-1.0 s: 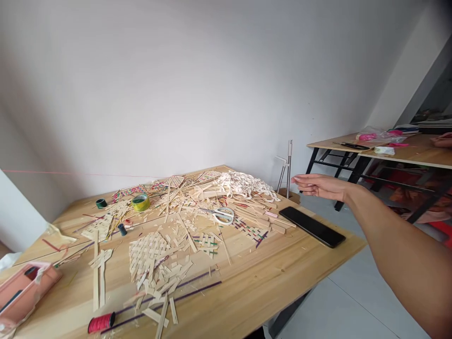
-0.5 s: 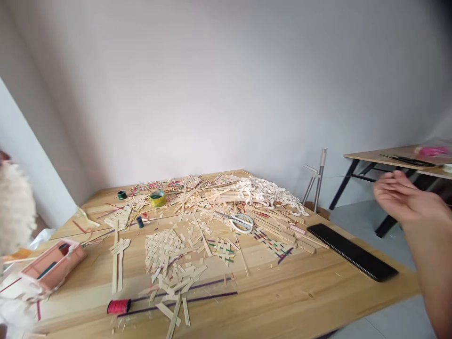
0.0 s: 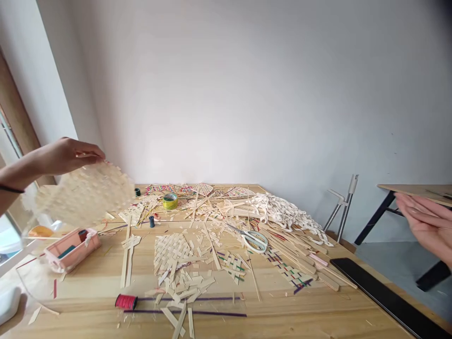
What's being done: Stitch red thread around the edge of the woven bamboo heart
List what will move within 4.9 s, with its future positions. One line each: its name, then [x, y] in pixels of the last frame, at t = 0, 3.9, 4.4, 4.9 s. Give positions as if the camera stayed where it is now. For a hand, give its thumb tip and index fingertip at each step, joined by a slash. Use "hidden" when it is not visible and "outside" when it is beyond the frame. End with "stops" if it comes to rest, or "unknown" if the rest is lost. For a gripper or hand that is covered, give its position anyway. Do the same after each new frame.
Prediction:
woven bamboo heart: [81, 195] [149, 177] [149, 181] [154, 184]
white ribbon trim: [28, 231] [132, 224] [131, 227] [133, 242]
left hand: [101, 162]/[101, 159] [115, 185]/[112, 182] [114, 181]/[112, 181] [130, 172]/[132, 174]

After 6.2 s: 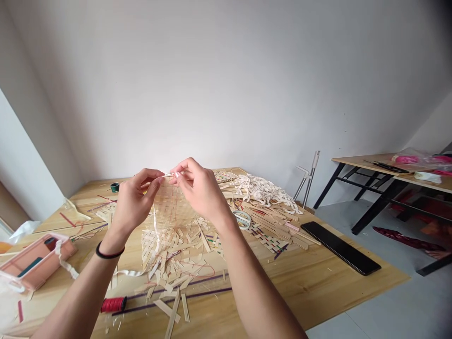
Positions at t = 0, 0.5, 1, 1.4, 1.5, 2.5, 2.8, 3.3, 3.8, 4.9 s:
woven bamboo heart: [171, 203] [171, 204] [166, 206] [164, 206] [164, 206] [163, 206] [161, 205] [178, 179] [172, 180] [164, 198]
needle with red thread: [172, 173] [169, 174] [163, 174] [163, 175] [162, 175] [160, 177] [158, 177] [158, 176] [154, 174] [156, 163]
white ribbon trim: [155, 221] [153, 220] [149, 221] [149, 221] [149, 221] [150, 224] [150, 225] [150, 226] [146, 230] [143, 239]
left hand: [164, 180]/[164, 179] [162, 179]/[161, 182] [156, 179]/[155, 182] [157, 178]/[155, 182] [157, 178]/[155, 182] [156, 178]/[155, 179] [156, 176]/[155, 177] [155, 177]/[154, 178] [150, 172]/[150, 175] [151, 175]/[152, 174]
right hand: [175, 173]/[175, 175] [172, 175]/[173, 176] [167, 175]/[169, 178] [165, 179]/[167, 181] [165, 179]/[166, 181] [161, 181]/[162, 187] [160, 180]/[160, 187] [160, 179]/[159, 186] [155, 177]/[155, 183] [172, 165]/[171, 176]

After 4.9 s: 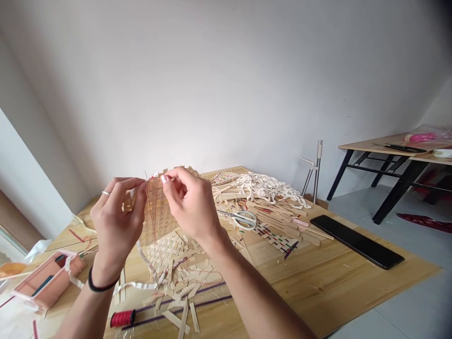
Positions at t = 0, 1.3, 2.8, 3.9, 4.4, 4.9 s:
woven bamboo heart: [159, 209] [173, 217] outside outside [109, 299] [138, 300]
needle with red thread: [147, 176] [144, 110] hidden [247, 126] [124, 216] [141, 241]
white ribbon trim: [141, 252] [141, 273] outside [30, 258] [96, 249] [119, 260]
left hand: [144, 188]/[146, 187] [148, 200]/[162, 202] [8, 233]/[22, 242] [22, 253]/[60, 243] [107, 230]/[112, 232] [128, 240]/[129, 248]
right hand: [163, 177]/[163, 188] [139, 95]/[140, 97] unknown

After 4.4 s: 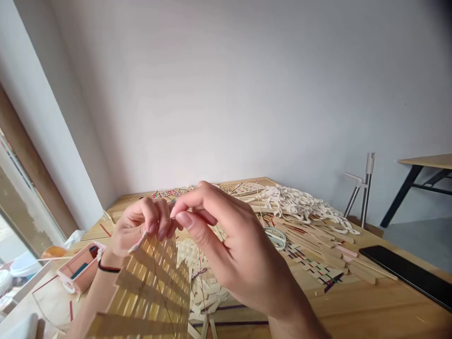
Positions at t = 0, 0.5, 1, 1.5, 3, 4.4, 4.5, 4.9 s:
woven bamboo heart: [148, 292] [176, 299] [175, 306] [174, 310] [208, 289] [210, 283] [211, 284] [209, 273]
needle with red thread: [172, 217] [181, 242] [174, 248] [171, 243] [185, 215] [184, 209] stops
white ribbon trim: [138, 243] [158, 257] [159, 271] [158, 274] [162, 268] [164, 259] stops
left hand: [150, 228]/[148, 229] [167, 239]/[165, 247] [161, 250]/[166, 254] [165, 240]/[167, 246] [177, 217]/[177, 222] [178, 210]/[178, 215] stops
right hand: [180, 213]/[175, 226] [182, 238]/[186, 250] [174, 244]/[182, 254] [174, 240]/[179, 247] [184, 215]/[190, 217] [184, 211]/[188, 211] stops

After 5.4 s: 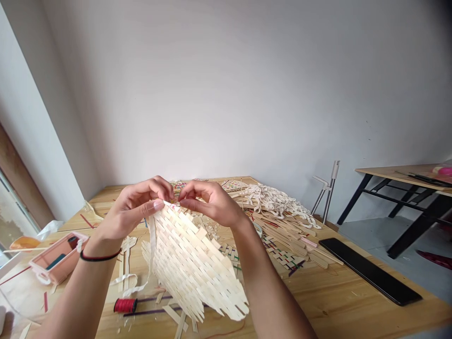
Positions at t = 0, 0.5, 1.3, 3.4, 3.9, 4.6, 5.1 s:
woven bamboo heart: [192, 262] [162, 276] [179, 247] [142, 225] [136, 212] [166, 215] [185, 222]
needle with red thread: [177, 201] [186, 200] [163, 194] hidden hidden [191, 175] [188, 180]
white ribbon trim: [152, 243] [140, 247] [148, 243] [109, 278] [105, 273] [134, 250] [155, 250]
left hand: [163, 202]/[163, 207] [144, 207]/[146, 210] [169, 193]/[169, 198] [134, 184]/[136, 186] [121, 176]/[126, 179] [150, 176]/[152, 182] [181, 187]/[181, 189]
right hand: [178, 203]/[180, 202] [188, 205]/[187, 203] [166, 195]/[165, 195] unknown

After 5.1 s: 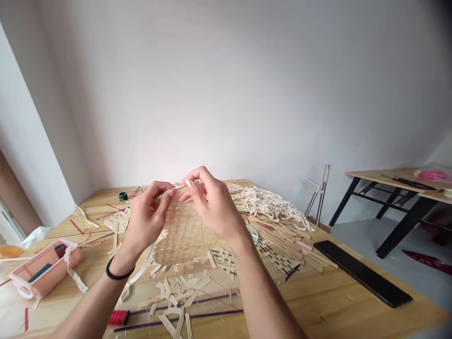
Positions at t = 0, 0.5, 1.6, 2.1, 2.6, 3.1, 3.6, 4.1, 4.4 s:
woven bamboo heart: [180, 229] [192, 218] [199, 220] [199, 218] [199, 218] [192, 218] [192, 220] [191, 220] [193, 227]
needle with red thread: [184, 185] [198, 184] [206, 181] [205, 181] [203, 182] [196, 186] [192, 188] stops
white ribbon trim: [148, 259] [168, 238] [167, 235] [161, 238] [164, 239] [173, 232] [174, 235] [173, 241] [174, 243]
left hand: [176, 191]/[176, 194] [174, 196]/[178, 193] [169, 197]/[176, 196] [167, 196]/[177, 194] [171, 201]/[179, 194] [176, 198]/[176, 202] stops
right hand: [184, 181]/[185, 185] [198, 181]/[201, 187] [207, 178]/[209, 184] [205, 179]/[207, 185] [205, 179]/[206, 186] [197, 183]/[200, 189] [193, 186]/[196, 192] [192, 187]/[194, 195] [191, 188]/[193, 195]

